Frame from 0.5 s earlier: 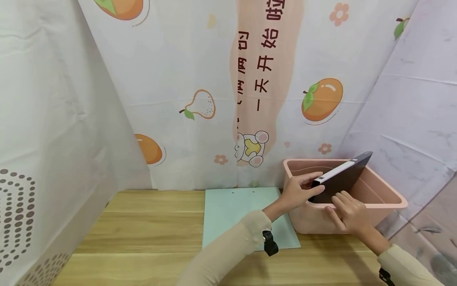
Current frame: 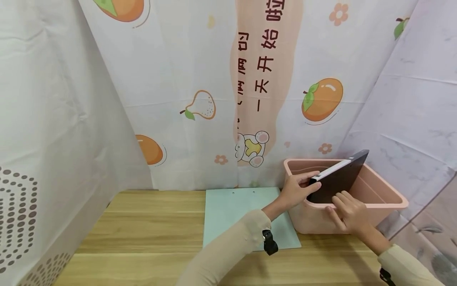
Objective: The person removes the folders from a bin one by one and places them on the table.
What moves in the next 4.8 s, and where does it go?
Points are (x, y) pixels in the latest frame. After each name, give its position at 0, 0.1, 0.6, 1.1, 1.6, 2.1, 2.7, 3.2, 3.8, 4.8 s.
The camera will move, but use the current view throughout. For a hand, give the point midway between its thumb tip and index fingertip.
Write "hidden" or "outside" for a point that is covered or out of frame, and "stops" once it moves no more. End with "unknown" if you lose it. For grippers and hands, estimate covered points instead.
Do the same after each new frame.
black folder: (338, 181) (338, 181) (338, 181) (338, 181) (339, 182) (338, 182) (335, 179) (336, 180) (337, 174) (344, 161)
left hand: (321, 179) (321, 178) (320, 177) (322, 178) (321, 177) (320, 177) (315, 174) (316, 174) (314, 166) (314, 151)

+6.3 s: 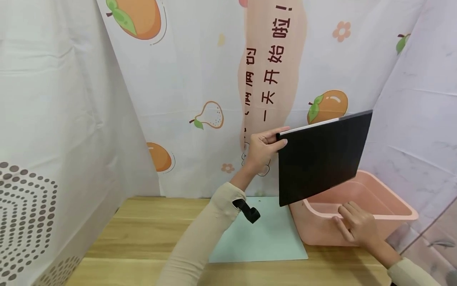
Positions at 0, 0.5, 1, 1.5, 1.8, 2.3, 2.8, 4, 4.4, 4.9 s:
black folder: (321, 158) (309, 159) (300, 159) (281, 159) (267, 158) (252, 161) (237, 169) (204, 182) (193, 181) (177, 185)
left hand: (289, 134) (275, 132) (263, 132) (240, 132) (223, 134) (206, 138) (194, 144) (164, 151) (156, 151) (141, 149)

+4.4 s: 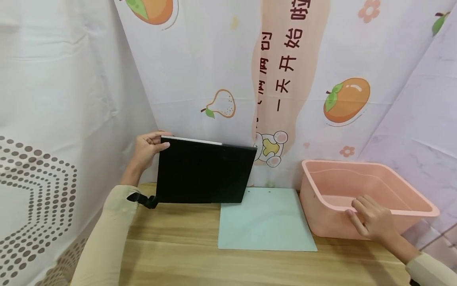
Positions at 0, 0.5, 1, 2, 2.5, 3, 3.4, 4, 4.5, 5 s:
black folder: (204, 171) (188, 174) (178, 180) (176, 196) (175, 199) (174, 202) stops
left hand: (167, 140) (154, 138) (142, 142) (147, 155) (148, 160) (148, 163) (147, 166) (147, 167) (145, 168) (143, 170)

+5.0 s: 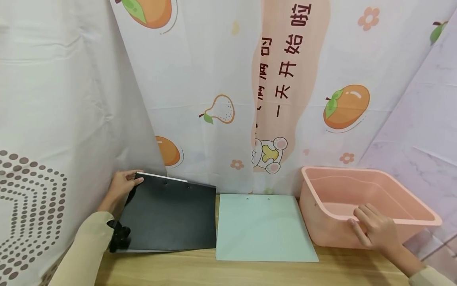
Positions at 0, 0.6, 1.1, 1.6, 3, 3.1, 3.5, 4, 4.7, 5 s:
left hand: (138, 176) (140, 178) (143, 179) (142, 179) (143, 180) (143, 180) (144, 180) stops

